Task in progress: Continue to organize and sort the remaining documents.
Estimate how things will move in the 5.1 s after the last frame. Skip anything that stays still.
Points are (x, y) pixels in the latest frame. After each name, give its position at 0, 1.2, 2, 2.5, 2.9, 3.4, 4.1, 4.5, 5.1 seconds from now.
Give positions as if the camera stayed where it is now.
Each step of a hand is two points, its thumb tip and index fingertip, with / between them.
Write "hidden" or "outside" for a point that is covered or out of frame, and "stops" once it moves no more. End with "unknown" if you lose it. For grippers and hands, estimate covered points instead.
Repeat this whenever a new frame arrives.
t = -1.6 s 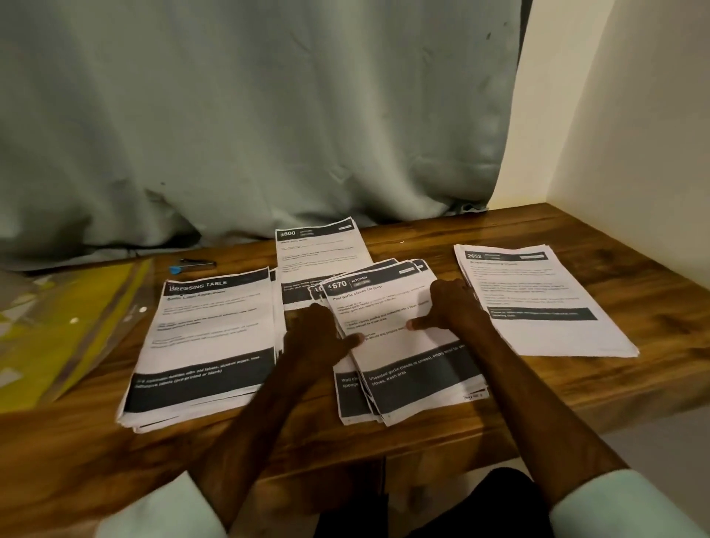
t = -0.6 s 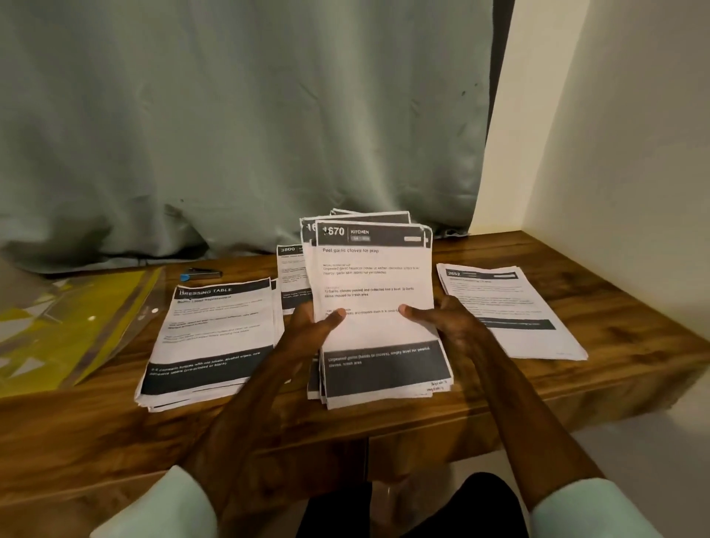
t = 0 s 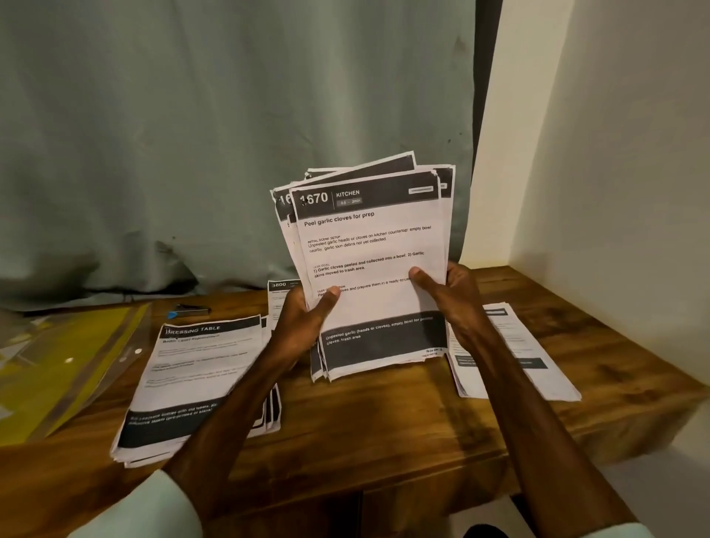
paper stack headed 1670 Kitchen: (372, 272) (385, 316) (385, 318) (382, 319) (384, 318) (387, 319) (384, 317) (381, 319) (383, 311)
left hand: (335, 287)/(337, 278) (355, 265)/(345, 256) (350, 257)/(342, 253) (338, 224)/(340, 244) (328, 229)/(346, 238) (341, 221)/(351, 238) (362, 245)/(349, 233) (361, 245)/(348, 233) (354, 240)/(339, 237)
right hand: (415, 272)/(419, 262) (418, 264)/(434, 255) (419, 253)/(436, 248) (417, 250)/(437, 246) (421, 250)/(435, 248) (442, 235)/(437, 237) (428, 252)/(439, 218) (429, 254)/(439, 226) (417, 309)/(424, 288)

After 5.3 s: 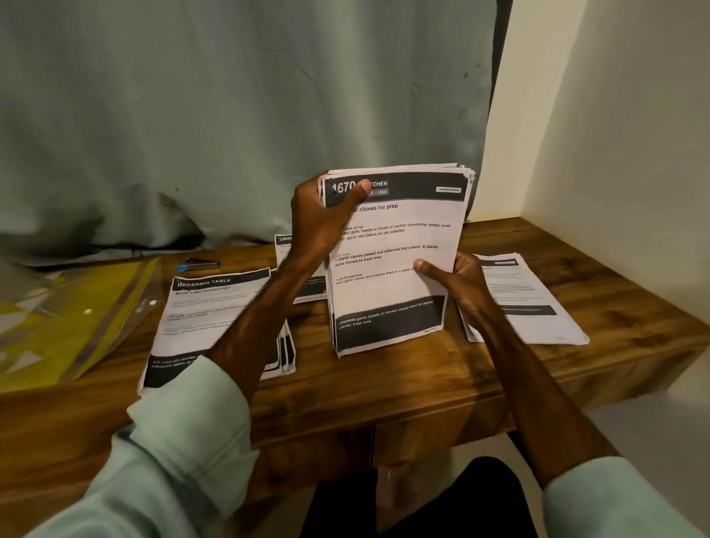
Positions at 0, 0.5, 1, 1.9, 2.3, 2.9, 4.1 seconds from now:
paper stack headed 1670 Kitchen: (392, 262) (390, 255) (400, 245) (397, 242) (388, 259) (388, 311) (390, 299)
left hand: (362, 185)/(348, 184) (354, 287)/(348, 287) (361, 286)/(364, 284) (355, 308)/(349, 287) (355, 305)/(354, 305) (349, 367)/(348, 362) (343, 367)/(341, 359)
right hand: (420, 266)/(425, 252) (415, 272)/(425, 260) (419, 274)/(432, 262) (413, 289)/(433, 271) (412, 307)/(424, 290) (423, 334)/(426, 327) (426, 331)/(432, 324)

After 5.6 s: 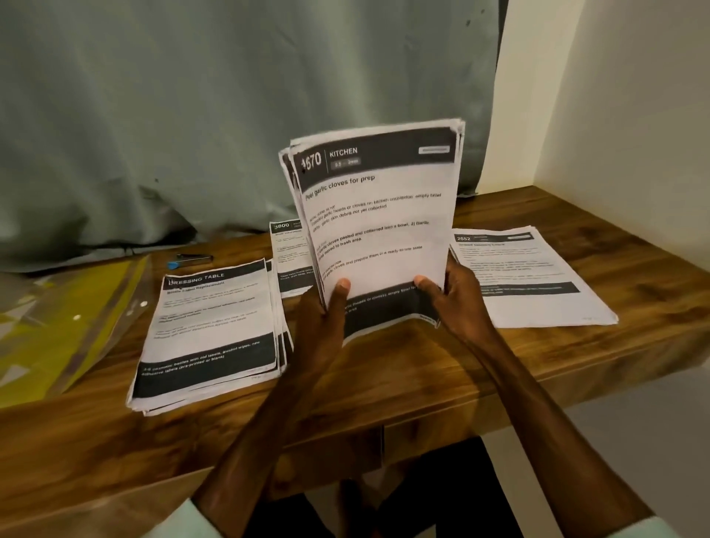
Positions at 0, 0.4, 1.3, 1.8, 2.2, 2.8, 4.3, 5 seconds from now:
paper stack headed 1670 Kitchen: (377, 227) (371, 240) (371, 265) (401, 267) (426, 266) (454, 237) (470, 266) (471, 257)
paper stack headed 2652: (526, 276) (526, 276) (526, 274) (550, 257) (577, 247) stops
left hand: (347, 281)/(335, 272) (344, 275)/(330, 270) (341, 292)/(328, 287) (372, 291)/(360, 285) (397, 285)/(388, 280) (426, 268)/(414, 266) (435, 277)/(421, 271) (439, 271)/(427, 268)
right hand: (418, 277)/(423, 256) (461, 274)/(475, 259) (478, 302)/(479, 301) (515, 288)/(520, 278) (546, 276)/(550, 269) (503, 242)/(500, 228) (502, 258)/(520, 249) (482, 266)/(485, 257)

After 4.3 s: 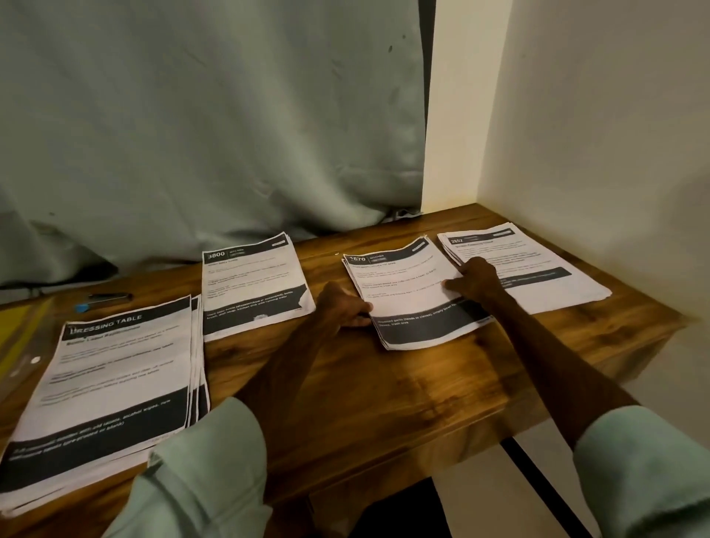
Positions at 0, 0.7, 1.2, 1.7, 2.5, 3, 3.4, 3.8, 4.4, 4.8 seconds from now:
paper stack headed 3800 Kitchen: (254, 284) (254, 284) (254, 284) (240, 283) (240, 284) (244, 271) (258, 228) (263, 220) (285, 258) (275, 255)
left hand: (374, 308)/(361, 301) (381, 299)/(369, 296) (254, 293)/(248, 283) (256, 312)/(244, 302) (255, 315)/(243, 297) (258, 317)/(240, 301) (233, 244)/(236, 250) (229, 239)/(231, 230) (248, 262)/(252, 262) (241, 266)/(243, 254)
right hand: (443, 283)/(460, 272) (420, 294)/(423, 285) (309, 291)/(318, 299) (295, 308)/(312, 287) (301, 301)/(309, 292) (292, 293)/(298, 290) (327, 269)/(328, 259) (335, 278)/(336, 260) (342, 314)/(338, 292) (328, 268)/(326, 252)

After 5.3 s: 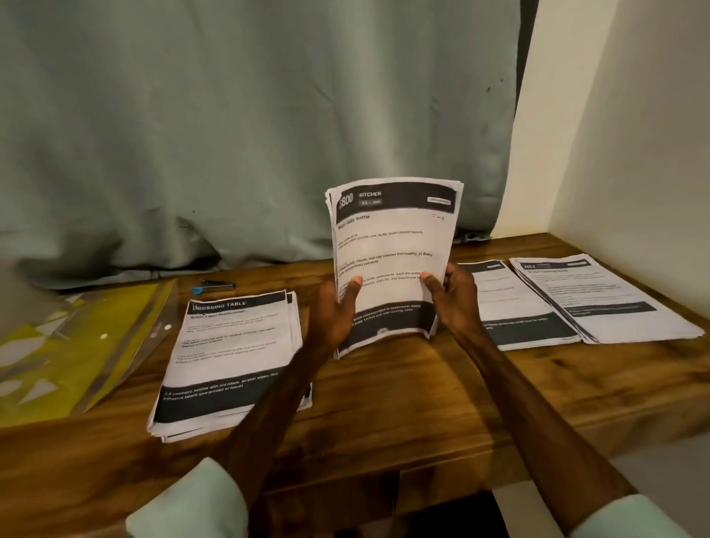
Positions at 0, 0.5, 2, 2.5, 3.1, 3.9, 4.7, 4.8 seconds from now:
paper stack headed 3800 Kitchen: (390, 264) (391, 256) (390, 307) (389, 312) (357, 323) stops
paper stack headed Dressing Table: (230, 358) (230, 358) (230, 358) (230, 358) (230, 358) (238, 358) (272, 296) (271, 277)
left hand: (358, 280)/(359, 281) (354, 291)/(356, 288) (366, 315)/(360, 308) (355, 315)/(349, 303) (309, 325)/(305, 315) (222, 374)/(190, 350) (223, 289)/(236, 292) (222, 271)/(236, 273)
right hand: (425, 272)/(430, 264) (426, 284)/(431, 274) (463, 332)/(462, 331) (457, 335)/(460, 334) (361, 364)/(362, 369) (272, 349)/(282, 328) (320, 291)/(322, 279) (318, 277)/(322, 263)

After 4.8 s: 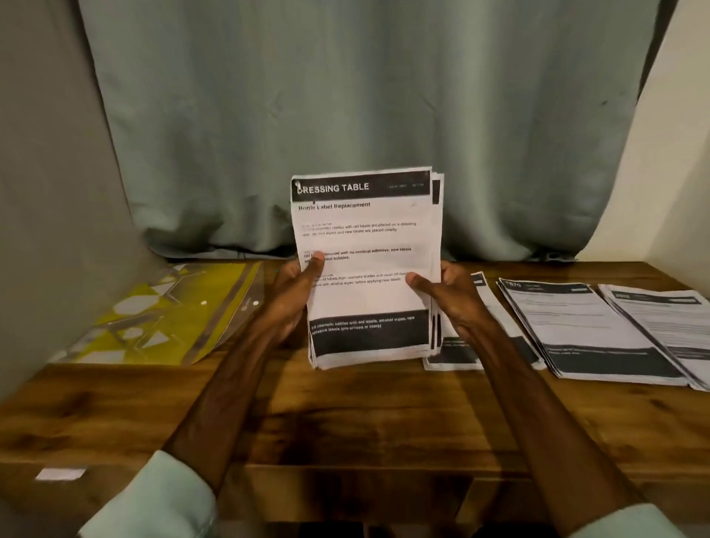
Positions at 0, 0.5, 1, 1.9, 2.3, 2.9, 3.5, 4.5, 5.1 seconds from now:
paper stack headed Dressing Table: (368, 268) (352, 275) (357, 268) (355, 276) (353, 276) (355, 278) (355, 276) (360, 293) (365, 303)
left hand: (325, 257)/(333, 261) (310, 273)/(318, 272) (309, 272)/(313, 263) (297, 190)/(308, 193) (288, 185)/(300, 203) (286, 191)/(300, 197) (325, 235)/(323, 230) (298, 210)/(305, 219) (292, 214)/(291, 205)
right hand: (409, 275)/(412, 261) (392, 291)/(397, 278) (397, 287)/(402, 274) (402, 210)/(405, 203) (403, 205)/(402, 201) (404, 203)/(404, 198) (403, 203)/(399, 198) (393, 273)/(392, 265) (395, 278)/(394, 267)

